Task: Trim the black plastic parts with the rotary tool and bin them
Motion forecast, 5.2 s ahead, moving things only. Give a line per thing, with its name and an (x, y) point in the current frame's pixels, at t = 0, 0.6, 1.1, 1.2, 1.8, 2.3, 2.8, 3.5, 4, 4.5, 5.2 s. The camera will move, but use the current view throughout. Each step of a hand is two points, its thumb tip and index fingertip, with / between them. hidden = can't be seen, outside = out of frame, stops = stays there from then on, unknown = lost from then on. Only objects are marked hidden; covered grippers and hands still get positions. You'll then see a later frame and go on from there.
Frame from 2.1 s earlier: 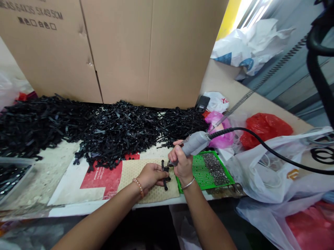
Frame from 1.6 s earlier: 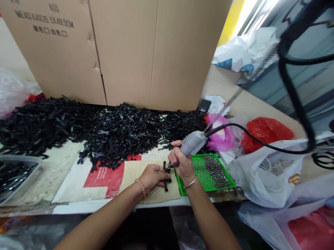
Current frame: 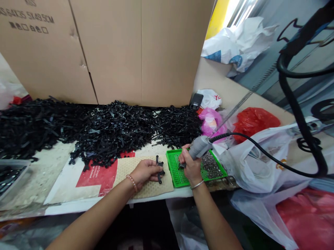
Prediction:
gray corded rotary tool: (197, 149) (191, 150) (189, 149) (189, 149) (190, 150) (189, 150) (181, 149) (202, 147) (197, 149) (196, 149) (193, 143)
right hand: (183, 149)/(184, 148) (177, 150)/(176, 147) (174, 149)/(174, 147) (174, 149)/(174, 148) (174, 150)/(174, 148) (173, 152)/(173, 148) (165, 153)/(166, 152) (188, 145)/(189, 144) (183, 149)/(184, 148) (182, 150)/(183, 148) (180, 143)/(178, 140)

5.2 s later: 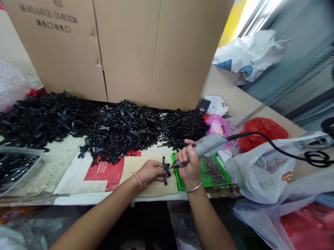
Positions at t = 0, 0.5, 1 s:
gray corded rotary tool: (204, 147) (196, 146) (194, 148)
right hand: (191, 146)/(188, 143) (182, 145)/(181, 144) (180, 147)/(180, 146)

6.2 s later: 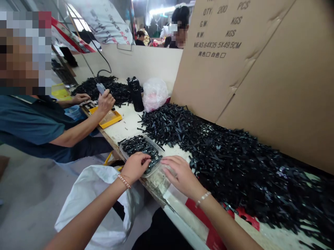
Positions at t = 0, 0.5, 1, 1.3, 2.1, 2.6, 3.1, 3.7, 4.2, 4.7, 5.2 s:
black plastic strip: hidden hidden hidden hidden hidden hidden (204, 165) outside outside outside outside
left hand: (149, 160)/(151, 159) (147, 160)/(151, 158) (148, 160)/(152, 161) (146, 161)/(151, 165) (174, 143)/(174, 142) (178, 140)/(180, 135) (216, 174)/(211, 167) outside outside outside outside
right hand: (166, 169)/(161, 164) (156, 161)/(154, 158) (157, 161)/(154, 159) (156, 158)/(155, 158) (304, 208)/(291, 188) outside/(327, 233) unknown

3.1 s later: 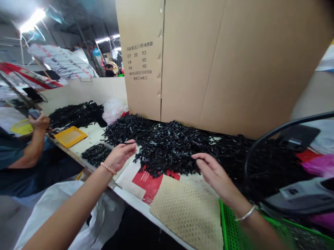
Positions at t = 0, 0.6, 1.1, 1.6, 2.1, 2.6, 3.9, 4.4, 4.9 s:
black plastic strip: (127, 143) (134, 198) (137, 199) (142, 206) (145, 208) (149, 208) (139, 196) (142, 208) (145, 216)
black plastic link with eyelet: hidden (159, 199) (155, 211) (142, 203) (143, 207) (148, 206) (147, 187) (144, 202) (150, 202)
left hand: (136, 146)/(134, 144) (146, 207)/(149, 198) (136, 198)/(140, 198) (138, 208)/(145, 208) (142, 209)/(146, 212) (144, 211)/(148, 215) (135, 197)/(142, 199) (141, 214)/(145, 220) (143, 221)/(146, 226)

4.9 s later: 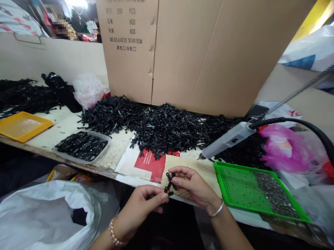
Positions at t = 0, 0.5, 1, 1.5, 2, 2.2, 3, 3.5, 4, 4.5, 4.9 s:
gray corded rotary tool: (228, 140) (228, 140) (228, 140) (228, 140) (228, 140) (228, 140) (228, 140) (253, 143) (288, 172) (289, 179) (283, 176)
black plastic strip: (168, 192) (169, 199) (169, 200) (170, 196) (170, 195) (166, 188) (181, 189) (206, 173) (213, 177) stops
black plastic link with eyelet: (170, 179) (171, 178) (172, 177) (174, 178) (173, 177) (170, 176) (182, 184) hidden hidden hidden hidden
left hand: (170, 196)/(169, 201) (173, 192)/(173, 201) (172, 191)/(173, 200) (174, 189)/(175, 193) (173, 187)/(173, 190) (168, 183)/(162, 176) (185, 192)/(179, 186) (212, 173)/(207, 171) (222, 182)/(214, 178) (226, 182)/(215, 178) (226, 182)/(215, 178)
right hand: (172, 183)/(168, 174) (173, 177)/(171, 171) (176, 176)/(173, 172) (176, 180)/(175, 173) (176, 179)/(177, 171) (173, 181)/(174, 176) (186, 199)/(185, 192) (235, 153)/(247, 141) (256, 167)/(257, 161) (259, 173)/(254, 171) (255, 172)/(251, 170)

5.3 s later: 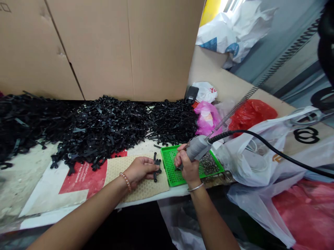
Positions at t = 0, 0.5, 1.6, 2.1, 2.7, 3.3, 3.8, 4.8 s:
gray corded rotary tool: (194, 150) (195, 139) (182, 136) (175, 134) (204, 148) (198, 151) (197, 152) (186, 145)
right hand: (180, 151)/(180, 151) (186, 136)/(181, 135) (171, 135)/(169, 135) (162, 137)/(162, 138) (189, 145)/(187, 143) (183, 151)/(184, 150) (182, 151)/(183, 150) (172, 144)/(170, 142)

